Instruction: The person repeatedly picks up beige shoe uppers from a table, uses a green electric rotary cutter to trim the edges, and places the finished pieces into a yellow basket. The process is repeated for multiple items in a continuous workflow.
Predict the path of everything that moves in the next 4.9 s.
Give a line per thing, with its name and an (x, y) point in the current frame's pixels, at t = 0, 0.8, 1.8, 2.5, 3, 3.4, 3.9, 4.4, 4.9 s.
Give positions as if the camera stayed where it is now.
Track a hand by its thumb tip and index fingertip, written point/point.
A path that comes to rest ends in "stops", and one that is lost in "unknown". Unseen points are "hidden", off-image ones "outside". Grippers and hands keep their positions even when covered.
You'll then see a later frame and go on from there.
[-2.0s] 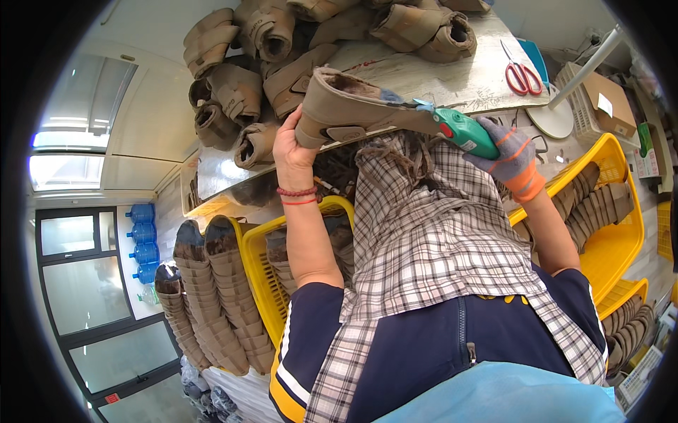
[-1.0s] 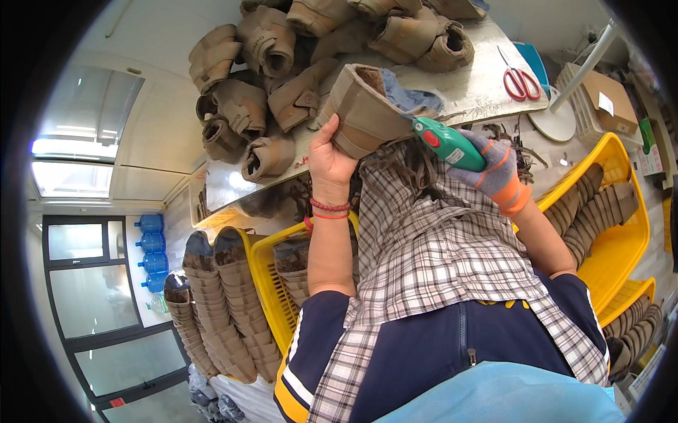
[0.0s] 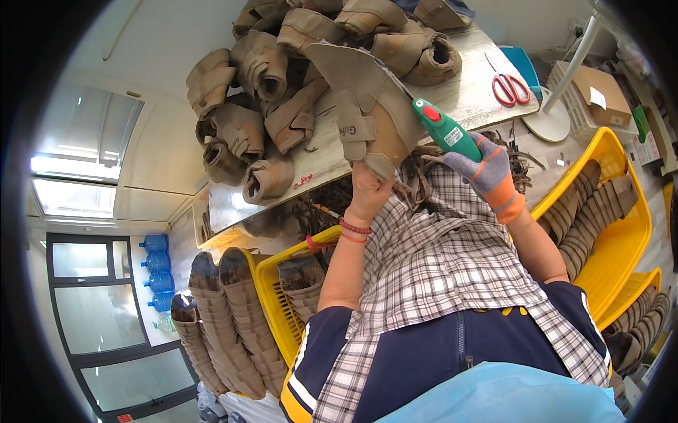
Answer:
green electric cutter: (445, 130) (450, 97) (418, 125) (418, 125) (418, 125) (418, 125) (418, 118) (417, 111) (448, 111)
beige shoe upper: (371, 111) (356, 135) (212, 54) (221, 51) stops
beige shoe upper: hidden hidden hidden (523, 262) (540, 285) (617, 232) (451, 95) (353, 134) (337, 138)
beige shoe upper: hidden hidden hidden (540, 250) (539, 253) (573, 201) (396, 139) (336, 184) (325, 182)
left hand: (392, 166)/(393, 153) (377, 187)/(368, 166) (213, 72)/(199, 70) (328, 176)/(326, 164) (369, 198)/(376, 184) (486, 210)/(497, 177) (391, 189)/(387, 166) (301, 195)/(308, 174) (298, 192)/(303, 175)
right hand: (445, 159)/(452, 142) (447, 117)/(460, 112) (492, 162)/(506, 139) (536, 278)/(525, 275) (548, 262)/(542, 263) (551, 234)/(567, 223) (440, 145)/(427, 122) (408, 103)/(413, 94) (433, 110)/(449, 111)

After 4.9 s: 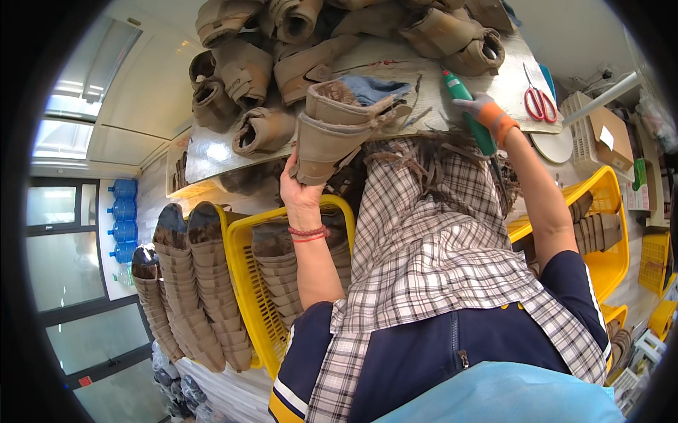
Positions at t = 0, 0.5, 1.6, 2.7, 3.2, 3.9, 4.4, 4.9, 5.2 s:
green electric cutter: (466, 106) (489, 136) (481, 159) (453, 132) (464, 115) (493, 90) (491, 131) (497, 128) (498, 132)
beige shoe upper: (347, 104) (375, 107) (415, 112) (401, 73) (415, 59) (439, 84) (396, 73) stops
beige shoe upper: (326, 146) (344, 147) (372, 148) (363, 124) (373, 113) (385, 125) (314, 65) (354, 87) (371, 92)
left hand: (294, 151)/(305, 134) (310, 145)/(324, 131) (335, 139)/(356, 126) (367, 158)/(356, 131) (395, 165)/(395, 156) (387, 182)/(386, 167) (319, 100)/(311, 111) (302, 87)/(321, 74) (323, 87)/(343, 76)
right hand: (452, 101)/(465, 106) (487, 156)/(503, 135) (479, 182)/(493, 151) (448, 160)/(463, 138) (458, 139)/(471, 131) (491, 104)/(491, 114) (490, 141)/(491, 145) (495, 153)/(515, 123) (497, 157)/(515, 126)

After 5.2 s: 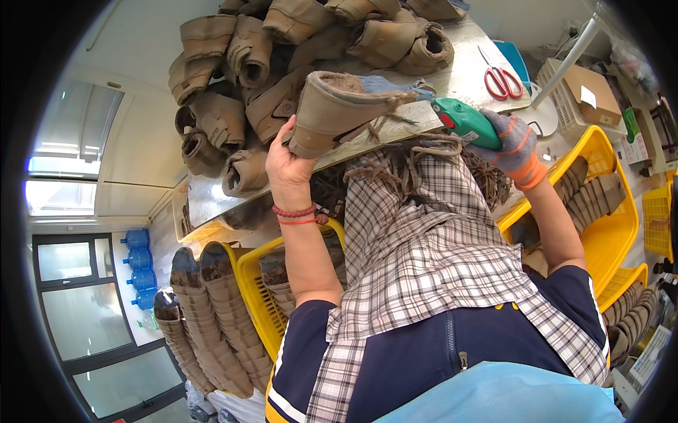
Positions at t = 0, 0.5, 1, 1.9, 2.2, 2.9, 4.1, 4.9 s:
green electric cutter: (466, 123) (463, 127) (449, 124) (445, 97) (455, 89) (424, 100) (405, 91) (460, 89)
beige shoe upper: (324, 103) (324, 103) (324, 103) (324, 103) (324, 103) (326, 78) hidden outside
beige shoe upper: (337, 113) (357, 110) (350, 89) (354, 66) (366, 70) (316, 103) (237, 2) outside
left hand: (289, 120)/(305, 105) (310, 109)/(328, 98) (313, 102)/(321, 83) (374, 128)/(368, 114) (378, 140)/(376, 119) (338, 124)/(328, 122) (222, 8)/outside (430, 164)/(441, 127)
right hand: (472, 147)/(482, 112) (465, 153)/(475, 116) (449, 160)/(461, 121) (438, 132)/(446, 114) (449, 122)/(452, 113) (428, 120)/(449, 108) (410, 111)/(419, 90) (468, 110)/(484, 89)

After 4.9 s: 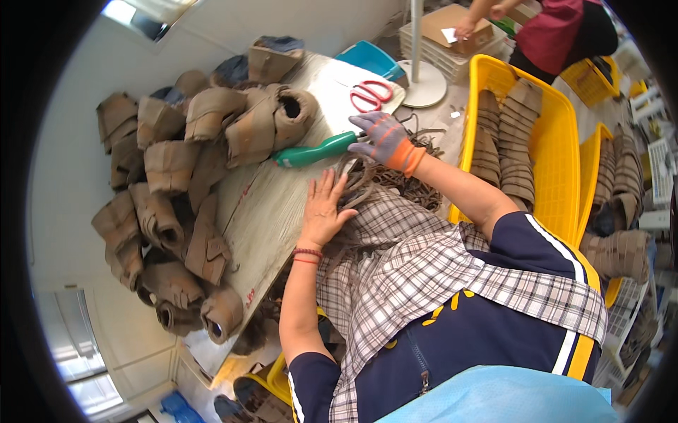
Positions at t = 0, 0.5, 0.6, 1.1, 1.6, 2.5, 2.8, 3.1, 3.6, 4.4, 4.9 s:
green electric cutter: (316, 151) (316, 151) (316, 151) (316, 151) (316, 151) (316, 151) (316, 151) (303, 144) (318, 146) (332, 197) (351, 194)
beige shoe upper: hidden (483, 144) (483, 144) (498, 148) (518, 160) (277, 285) (254, 264) (243, 266) (243, 284) (236, 284) (253, 253)
beige shoe upper: hidden (483, 159) (483, 159) (497, 164) (514, 181) (273, 251) (253, 238) (246, 240) (247, 256) (240, 277) (240, 277)
beige shoe upper: hidden (483, 169) (483, 169) (497, 176) (512, 194) (282, 211) (257, 207) (252, 208) (256, 221) hidden hidden
beige shoe upper: hidden (482, 181) (482, 181) (496, 189) (511, 203) (285, 145) (257, 176) (257, 175) (267, 189) hidden hidden
left hand: (355, 212)/(343, 176) (326, 247)/(329, 241) (321, 251)/(323, 245) (350, 270)/(359, 252) (383, 238)/(392, 220) (298, 299)/(267, 283) (267, 280)/(257, 271) (257, 279)/(263, 282) (252, 292)/(241, 285) (211, 317)/(207, 304) (225, 275)/(224, 263)
right hand: (354, 147)/(356, 118) (493, 199)/(491, 208) (496, 204)/(489, 212) (508, 170)/(499, 172) (527, 195)/(524, 188) (313, 264)/(290, 241) (279, 188)/(277, 170) (324, 149)/(323, 128) (326, 155)/(340, 140) (358, 206)/(352, 173) (374, 202)/(370, 173)

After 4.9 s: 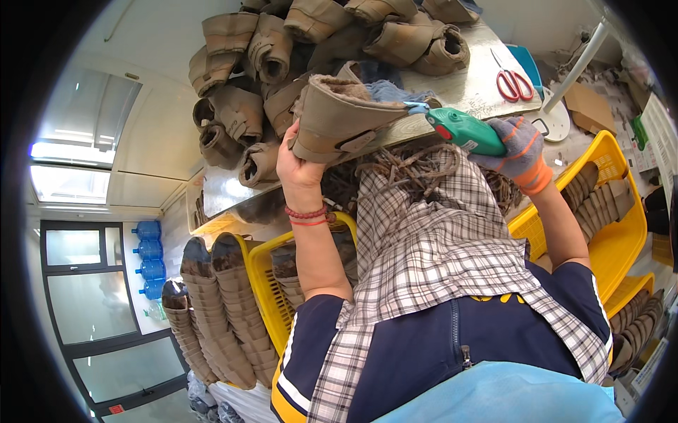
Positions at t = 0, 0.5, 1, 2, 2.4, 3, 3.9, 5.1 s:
green electric cutter: (466, 131) (455, 128) (437, 118) (485, 79) (521, 119) (510, 125) (474, 139) (454, 140)
beige shoe upper: (339, 118) (345, 104) (337, 86) (371, 98) (209, 186) (216, 184) stops
beige shoe upper: (350, 74) (350, 74) (350, 74) (350, 74) (350, 74) (350, 74) (292, 143) (336, 130)
left hand: (293, 125)/(302, 111) (296, 106)/(316, 88) (325, 117)/(319, 88) (373, 164)/(370, 139) (229, 190)/(222, 192) (218, 185)/(210, 183) (296, 160)/(279, 148) (288, 137)/(302, 120)
right hand: (475, 157)/(490, 129) (461, 158)/(477, 129) (441, 155)/(455, 130) (488, 103)/(485, 104) (525, 135)/(524, 146) (513, 142)/(515, 151) (475, 161)/(482, 153) (466, 167)/(476, 134)

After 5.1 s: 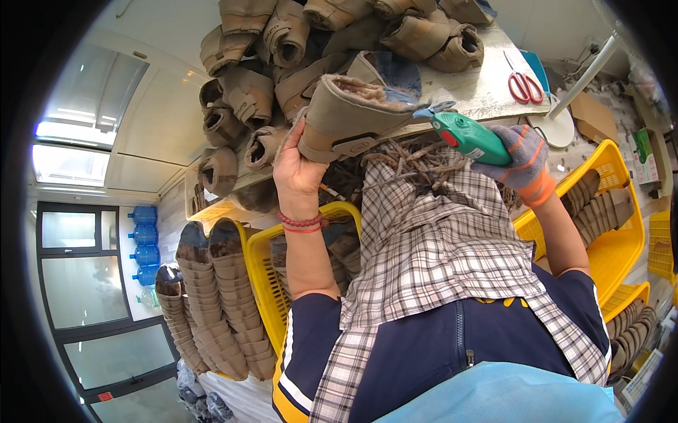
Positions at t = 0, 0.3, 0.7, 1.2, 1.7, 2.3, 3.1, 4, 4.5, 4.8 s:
green electric cutter: (469, 137) (464, 137) (447, 136) (427, 129) (441, 110) (486, 92) (513, 126) (484, 134) (434, 118) (449, 126)
beige shoe upper: (350, 118) (349, 120) (344, 110) (337, 103) (354, 96) (297, 136) (196, 172) (203, 172) stops
beige shoe upper: (366, 69) (366, 69) (366, 69) (366, 69) (366, 69) (366, 69) (366, 69) (317, 103) (287, 128) (309, 119)
left hand: (297, 123)/(312, 106) (298, 125)/(315, 107) (305, 133)/(313, 109) (355, 149)/(335, 121) (385, 156)/(388, 140) (350, 182)/(342, 162) (189, 167)/(189, 164) (314, 121)/(307, 114) (245, 148)/(255, 131) (266, 135)/(279, 118)
right hand: (478, 165)/(491, 133) (474, 164)/(486, 128) (453, 166)/(468, 127) (431, 168)/(441, 136) (441, 145)/(456, 126) (493, 116)/(492, 122) (518, 149)/(519, 149) (484, 158)/(494, 146) (445, 145)/(457, 110) (458, 154)/(470, 120)

